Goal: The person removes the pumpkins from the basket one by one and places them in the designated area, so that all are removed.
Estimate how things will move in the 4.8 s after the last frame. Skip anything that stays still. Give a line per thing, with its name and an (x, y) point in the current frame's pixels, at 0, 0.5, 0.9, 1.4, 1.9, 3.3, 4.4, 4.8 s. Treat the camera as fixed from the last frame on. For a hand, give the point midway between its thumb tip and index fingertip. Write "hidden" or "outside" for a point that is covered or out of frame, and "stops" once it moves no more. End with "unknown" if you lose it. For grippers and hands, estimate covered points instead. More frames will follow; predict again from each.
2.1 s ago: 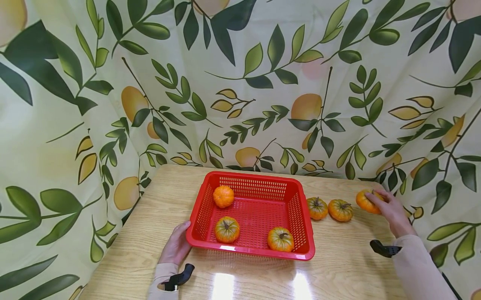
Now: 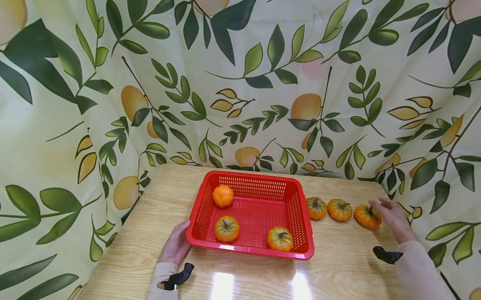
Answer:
right hand: (384, 201) (378, 183) (363, 172) (337, 171) (310, 181) (274, 231) (279, 243) (278, 248)

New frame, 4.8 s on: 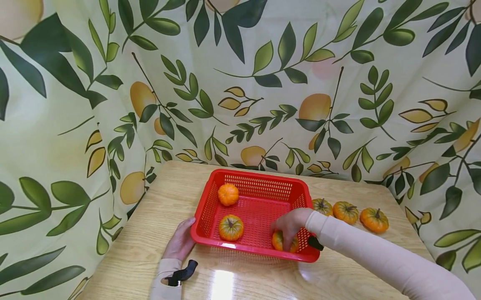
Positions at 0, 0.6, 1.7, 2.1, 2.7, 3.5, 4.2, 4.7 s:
small orange pumpkin: (284, 240) (280, 232) (294, 214) (304, 208) (318, 204) (327, 212) (328, 226) (327, 235)
right hand: (283, 249) (280, 240) (293, 220) (303, 213) (316, 210) (327, 215) (323, 230) (319, 235)

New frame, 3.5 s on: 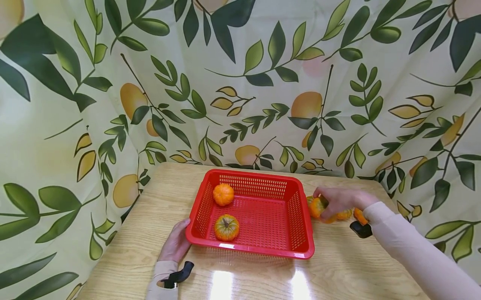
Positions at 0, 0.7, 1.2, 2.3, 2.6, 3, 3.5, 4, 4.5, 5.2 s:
small orange pumpkin: (320, 208) (321, 223) (321, 232) stops
right hand: (321, 212) (317, 227) (313, 232) (311, 233) (313, 232) (316, 217) (303, 191) (272, 179) (248, 177) (229, 181)

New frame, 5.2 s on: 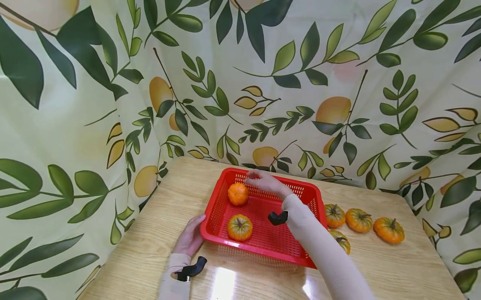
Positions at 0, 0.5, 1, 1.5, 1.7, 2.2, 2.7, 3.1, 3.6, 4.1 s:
right hand: (247, 181) (242, 189) (238, 197) (233, 201) (231, 202) (230, 203) (230, 204) (230, 204) (230, 201) (236, 200)

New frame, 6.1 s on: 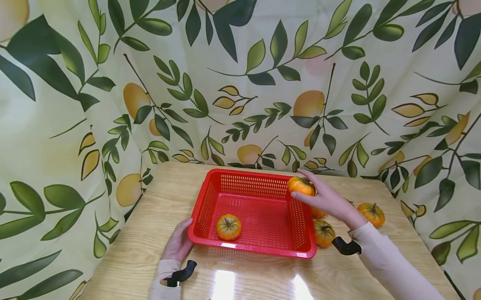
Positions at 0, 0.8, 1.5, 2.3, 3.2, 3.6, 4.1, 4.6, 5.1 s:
small orange pumpkin: (301, 187) (329, 202) (348, 219) (351, 230) (350, 231) (351, 232) (351, 236) stops
right hand: (299, 183) (326, 201) (346, 218) (349, 230) (348, 232) (349, 231) (350, 215) (331, 199) (310, 188)

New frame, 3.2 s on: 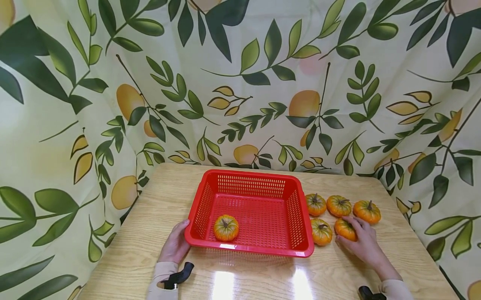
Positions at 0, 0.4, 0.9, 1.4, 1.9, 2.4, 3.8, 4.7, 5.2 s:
right hand: (345, 230) (346, 229) (346, 213) (327, 198) (306, 187) (275, 181) (224, 213) (227, 229) (231, 230)

